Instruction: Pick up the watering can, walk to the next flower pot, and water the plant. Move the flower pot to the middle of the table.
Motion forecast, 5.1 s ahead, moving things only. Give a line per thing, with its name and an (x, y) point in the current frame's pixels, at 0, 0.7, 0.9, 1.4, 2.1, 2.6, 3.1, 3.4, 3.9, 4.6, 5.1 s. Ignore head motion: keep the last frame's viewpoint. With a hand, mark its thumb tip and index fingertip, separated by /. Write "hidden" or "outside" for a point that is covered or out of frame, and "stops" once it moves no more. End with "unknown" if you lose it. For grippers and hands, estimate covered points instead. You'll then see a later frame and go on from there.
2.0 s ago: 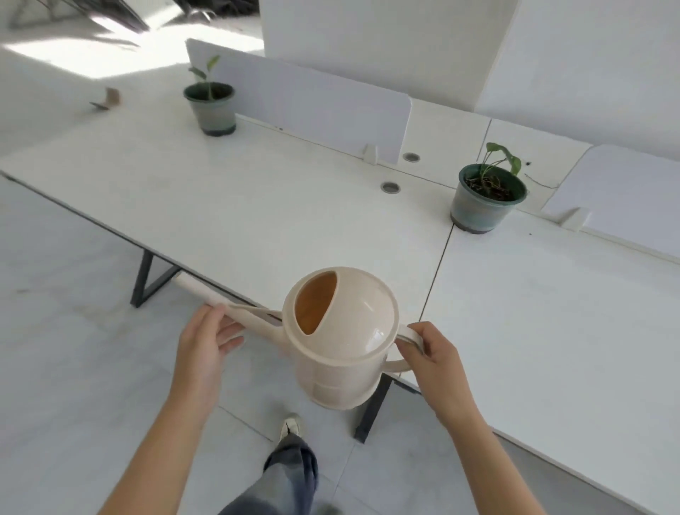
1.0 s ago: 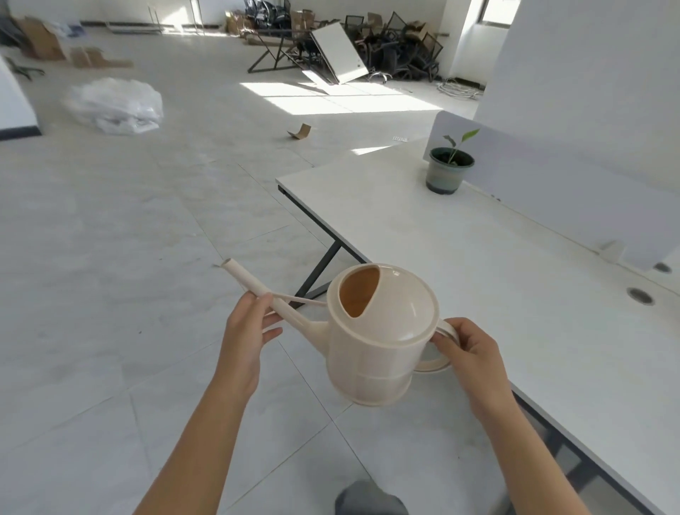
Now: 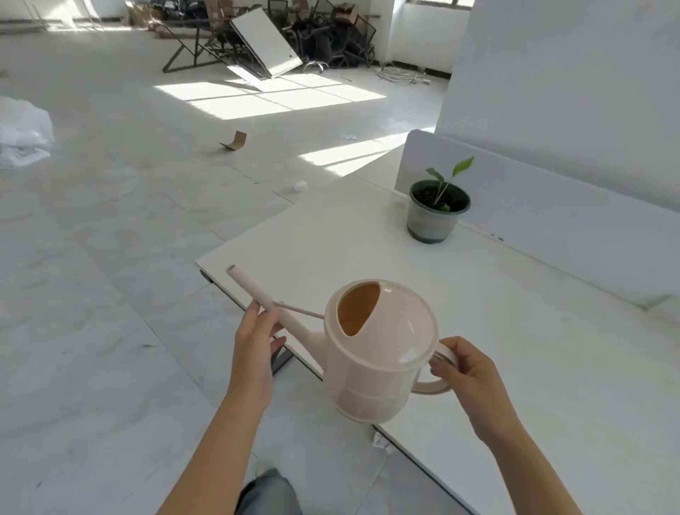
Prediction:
beige watering can: (375, 348) (426, 280) (433, 280) (450, 260) (457, 247) (476, 245) (435, 267) (399, 281) (363, 273) (338, 273) (332, 274)
left hand: (276, 305)/(285, 291) (381, 207)/(385, 195) (400, 210)/(404, 196) (424, 202)/(430, 206) (438, 199)/(440, 208) (459, 192)/(466, 202) (407, 209)/(413, 213) (363, 212)/(369, 216) (321, 211)/(326, 209) (295, 217)/(299, 217) (334, 170)/(342, 170)
right hand: (428, 360)/(426, 359) (430, 264)/(425, 260) (436, 262)/(433, 259) (447, 223)/(446, 222) (459, 196)/(454, 193) (473, 195)/(467, 192) (435, 231)/(429, 227) (406, 272)/(402, 257) (379, 279)/(376, 273) (358, 275)/(355, 267) (409, 236)/(413, 235)

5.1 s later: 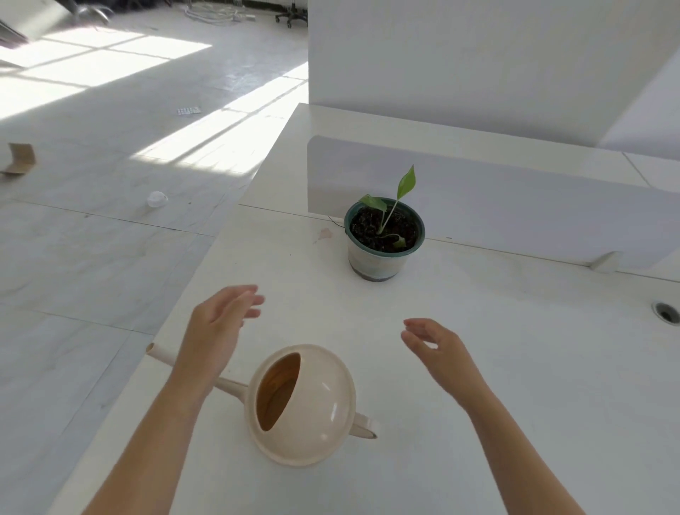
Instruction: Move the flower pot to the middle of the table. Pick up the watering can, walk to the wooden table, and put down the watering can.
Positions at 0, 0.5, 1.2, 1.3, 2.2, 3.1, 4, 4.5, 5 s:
beige watering can: (301, 404) (301, 404) (301, 404) (301, 404) (301, 404) (318, 403) outside hidden hidden
left hand: (248, 289)/(264, 285) (343, 206)/(336, 202) (348, 206)/(345, 211) (353, 205)/(351, 212) (159, 364)/(188, 355) (196, 352)/(201, 349) outside unknown
right hand: (399, 332)/(397, 321) (417, 244)/(419, 232) (414, 238)/(434, 229) (406, 238)/(429, 230) (401, 355)/(389, 359) (355, 428)/(342, 439) unknown

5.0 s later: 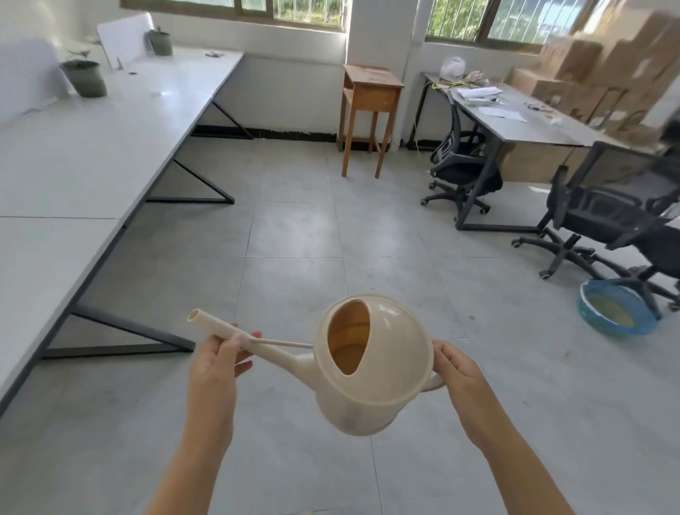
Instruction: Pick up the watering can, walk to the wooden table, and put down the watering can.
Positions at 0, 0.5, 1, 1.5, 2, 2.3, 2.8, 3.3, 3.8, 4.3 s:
beige watering can: (370, 362) (416, 246) (422, 178) (393, 129) (379, 103) (371, 88) (355, 70) (356, 70) (373, 62) (378, 57)
left hand: (241, 333)/(252, 327) (337, 218)/(348, 216) (363, 157)/(372, 155) (344, 111)/(350, 109) (338, 89)/(343, 87) (334, 75)/(338, 74) (322, 62)/(326, 60) (329, 66)/(331, 67) (349, 61)/(352, 59) (357, 59)/(360, 57)
right hand: (426, 343)/(406, 346) (456, 225)/(444, 228) (448, 159)/(439, 164) (414, 119)/(407, 124) (395, 96)/(390, 98) (386, 83)/(382, 84) (368, 67)/(364, 68) (369, 71)/(365, 73) (385, 65)/(381, 66) (389, 64)/(386, 64)

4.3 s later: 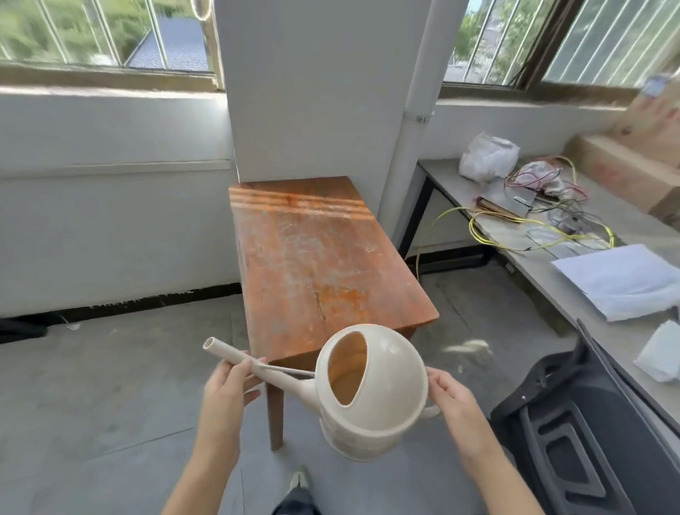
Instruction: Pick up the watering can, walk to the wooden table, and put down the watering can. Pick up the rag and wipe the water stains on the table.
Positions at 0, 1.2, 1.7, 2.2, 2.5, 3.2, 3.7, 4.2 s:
beige watering can: (370, 390) (379, 190) (348, 156) (321, 154) (321, 154) (331, 149) hidden hidden
left hand: (248, 359)/(260, 356) (301, 213)/(311, 209) (282, 169)/(288, 167) (267, 165)/(264, 160) (268, 168)/(260, 165) (259, 348)/(257, 341) outside outside
right hand: (421, 376)/(407, 379) (397, 208)/(389, 212) (363, 161)/(360, 163) (335, 155)/(334, 154) (342, 154)/(342, 155) (335, 249)/(330, 244) (313, 418)/(289, 408) outside

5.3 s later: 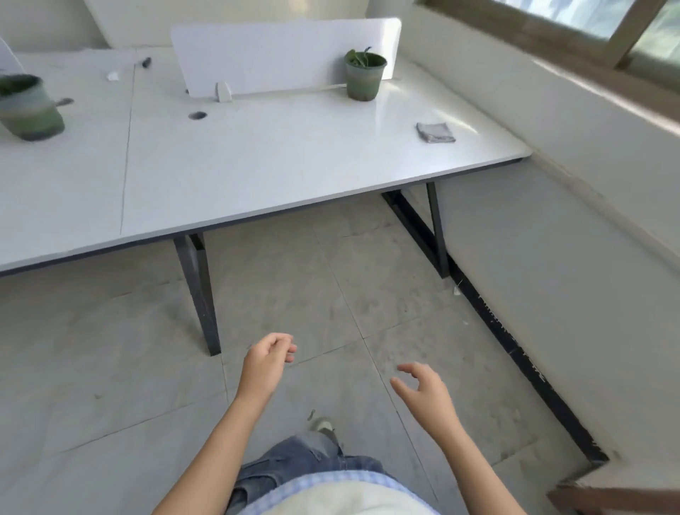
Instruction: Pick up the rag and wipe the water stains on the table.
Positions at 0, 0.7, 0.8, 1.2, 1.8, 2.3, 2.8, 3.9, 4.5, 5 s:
folded gray rag: (435, 133) (435, 133) (435, 133) (435, 133) (435, 133) (429, 121) (408, 116) (362, 109) (374, 119) (394, 95)
left hand: (285, 343)/(296, 345) (404, 210)/(413, 210) (408, 205)/(417, 203) (405, 159)/(411, 159) (386, 134)/(383, 134) (384, 139)/(372, 148) (381, 140)/(368, 144) (380, 142)/(366, 138) stops
right hand: (391, 376)/(394, 364) (465, 221)/(466, 219) (467, 214)/(466, 213) (460, 170)/(458, 170) (435, 152)/(435, 136) (429, 128)/(422, 124) (396, 122)/(390, 115) (358, 122)/(347, 119) (384, 129)/(371, 132) (384, 101)/(379, 95)

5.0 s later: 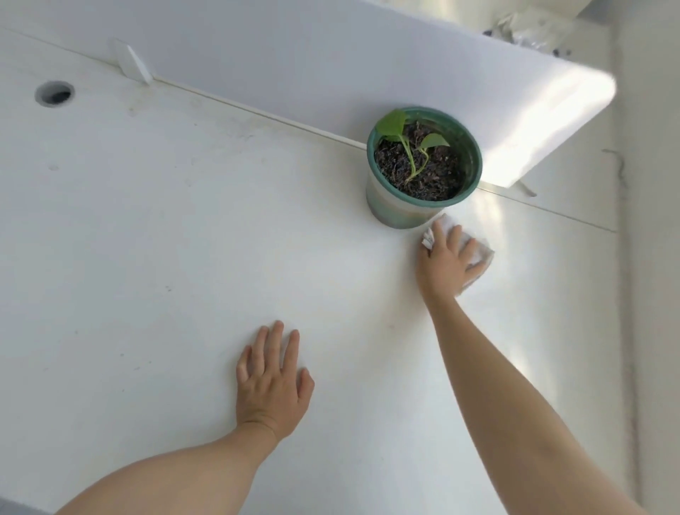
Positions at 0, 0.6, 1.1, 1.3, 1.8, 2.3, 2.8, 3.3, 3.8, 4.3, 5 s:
folded gray rag: (458, 250) (376, 330) (445, 455) outside outside outside outside outside outside outside outside
left hand: (298, 367)/(287, 331) (303, 369)/(294, 343) (301, 382)/(294, 359) (289, 370)/(290, 343) outside outside outside outside outside outside outside
right hand: (428, 245)/(435, 221) (354, 358)/(344, 334) (459, 431)/(446, 421) outside outside outside outside outside outside outside outside

